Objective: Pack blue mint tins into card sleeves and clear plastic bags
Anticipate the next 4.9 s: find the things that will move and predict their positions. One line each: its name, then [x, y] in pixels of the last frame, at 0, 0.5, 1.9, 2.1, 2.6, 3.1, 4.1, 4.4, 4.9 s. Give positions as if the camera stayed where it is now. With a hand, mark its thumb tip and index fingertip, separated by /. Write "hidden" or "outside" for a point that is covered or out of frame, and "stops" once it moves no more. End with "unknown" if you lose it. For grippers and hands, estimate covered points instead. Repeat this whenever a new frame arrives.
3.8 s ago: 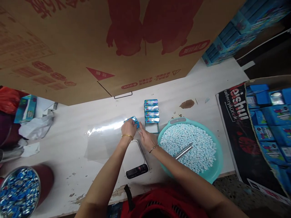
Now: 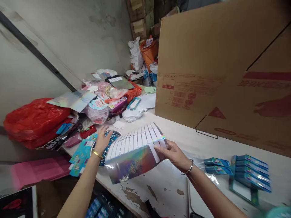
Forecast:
holographic label sheet with white backing: [134, 154] [157, 169] [178, 168] [178, 168] [178, 168] [178, 168] [180, 168] [172, 180] [167, 189]
blue mint tin: [216, 162] [216, 162] [216, 162] [216, 162] [216, 162] [219, 155] [223, 157] stops
small holographic label: hidden hidden [210, 157] [222, 156] [240, 157] [232, 153] hidden hidden hidden
left hand: [114, 129]/[113, 127] [158, 157]/[159, 162] [209, 158]/[202, 157] [221, 155]/[213, 155] [239, 152]/[232, 153] [227, 152]/[226, 153] [188, 145]/[187, 144] [180, 160]/[184, 159] [176, 179]/[182, 172]
right hand: [156, 146]/[153, 147] [173, 156]/[176, 139] [225, 156]/[228, 151] [228, 154]/[230, 152] [247, 156]/[241, 160] [243, 155]/[240, 158] [220, 155]/[214, 155] [198, 161]/[195, 158] [182, 174]/[179, 173]

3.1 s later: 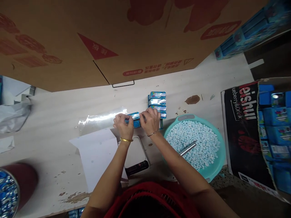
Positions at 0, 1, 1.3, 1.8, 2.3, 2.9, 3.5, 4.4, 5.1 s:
holographic label sheet with white backing: [98, 157] [100, 162] [101, 173] [102, 181] [101, 182] [100, 189] [96, 174] stops
small holographic label: hidden hidden hidden hidden hidden [79, 186] [131, 136] [133, 126] hidden
left hand: [130, 117]/[130, 119] [96, 134]/[96, 132] [97, 153]/[103, 147] [97, 181]/[100, 169] [95, 168]/[99, 164] [72, 193]/[70, 195] [125, 137]/[123, 138] [131, 125]/[119, 120] [136, 126]/[134, 114]
right hand: [140, 114]/[141, 116] [116, 136]/[114, 136] [106, 149]/[107, 144] [106, 164]/[104, 163] [104, 162]/[104, 165] [95, 164]/[95, 161] [137, 135]/[138, 140] [143, 128]/[140, 119] [157, 142]/[156, 135]

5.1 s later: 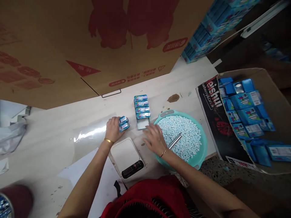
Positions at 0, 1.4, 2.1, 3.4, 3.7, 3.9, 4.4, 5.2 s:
holographic label sheet with white backing: [96, 180] [96, 180] [102, 182] hidden outside stops
blue mint tin: [123, 120] [145, 120] [145, 124] stops
blue mint tin: [124, 126] [147, 125] [146, 130] stops
white digital scale: [127, 158] [127, 158] hidden [33, 186] [38, 180] stops
stack of clear plastic bags: [91, 138] [91, 138] [91, 138] [91, 138] [91, 138] [92, 155] [101, 147] [80, 166]
left hand: [125, 128]/[122, 118] [150, 126]/[149, 114] [89, 192]/[78, 201] unknown
right hand: [143, 139]/[142, 133] [149, 153]/[147, 148] unknown

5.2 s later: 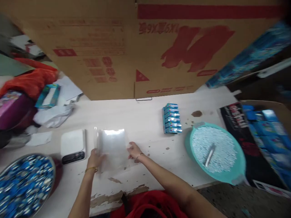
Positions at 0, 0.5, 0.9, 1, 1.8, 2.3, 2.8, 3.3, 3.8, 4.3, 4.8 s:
stack of clear plastic bags: [112, 149] [117, 159] stops
single clear plastic bag: hidden hidden hidden hidden hidden [120, 153] [118, 156] [131, 184] [137, 195] outside [166, 203]
left hand: [108, 152]/[101, 148] [69, 198]/[64, 195] outside outside [110, 161]/[106, 162] [109, 159]/[107, 160] [116, 162]/[115, 161] [129, 188]/[130, 187] [145, 197]/[145, 196] outside/[156, 211] [158, 211]/[152, 203]
right hand: [129, 148]/[130, 143] [149, 184]/[144, 173] [143, 211]/[133, 203] [145, 213]/[133, 203] [143, 211]/[132, 194] [144, 210]/[133, 193] [144, 216]/[134, 198] [143, 197]/[137, 185] [143, 188]/[143, 186] [158, 215]/outside [172, 206]/[169, 203]

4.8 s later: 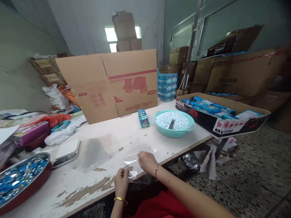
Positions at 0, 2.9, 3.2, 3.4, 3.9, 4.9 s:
blue mint tin: [144, 117] [143, 118] [143, 118] [143, 119] [127, 145] [127, 154]
blue mint tin: [145, 120] [144, 120] [144, 121] [144, 121] [127, 151] [127, 162]
blue card tray of mint tins: [143, 118] [145, 115] [144, 116] [144, 117] [129, 140] [128, 147]
single clear plastic bag: [136, 161] hidden hidden hidden [156, 137] [152, 139]
left hand: [129, 167]/[128, 171] [143, 119]/[141, 119] [142, 119]/[141, 120] [142, 120]/[140, 121] [125, 139]/[125, 140] [124, 141]/[126, 143]

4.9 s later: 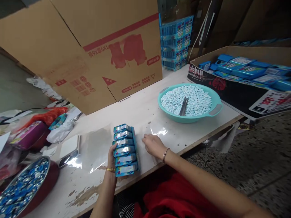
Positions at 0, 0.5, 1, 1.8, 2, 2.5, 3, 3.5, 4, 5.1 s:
blue mint tin: [126, 160] outside outside outside [142, 209] [137, 184] stops
blue mint tin: [126, 170] outside outside outside outside [136, 199] [133, 197] stops
blue card tray of mint tins: [125, 150] [122, 203] outside [141, 201] [142, 190] [140, 171] stops
single clear plastic bag: [156, 131] [160, 140] [147, 152] [152, 143] [154, 141] [152, 131] [144, 130] [143, 130] [143, 128] [141, 135]
left hand: [119, 144]/[123, 143] [113, 185]/[112, 188] [115, 204]/[114, 205] [136, 188]/[138, 184] [137, 179]/[139, 176] [136, 158]/[140, 159] [134, 144]/[135, 141] [135, 141]/[134, 143] [133, 140]/[133, 144] [131, 149]/[130, 155]
right hand: [147, 144]/[145, 146] [148, 150]/[144, 151] [154, 168]/[148, 166] [148, 156]/[142, 155] [149, 152]/[142, 151] [151, 143]/[143, 140] [153, 142]/[152, 144] [152, 141]/[152, 144] [152, 142]/[151, 146] [152, 150]/[153, 153]

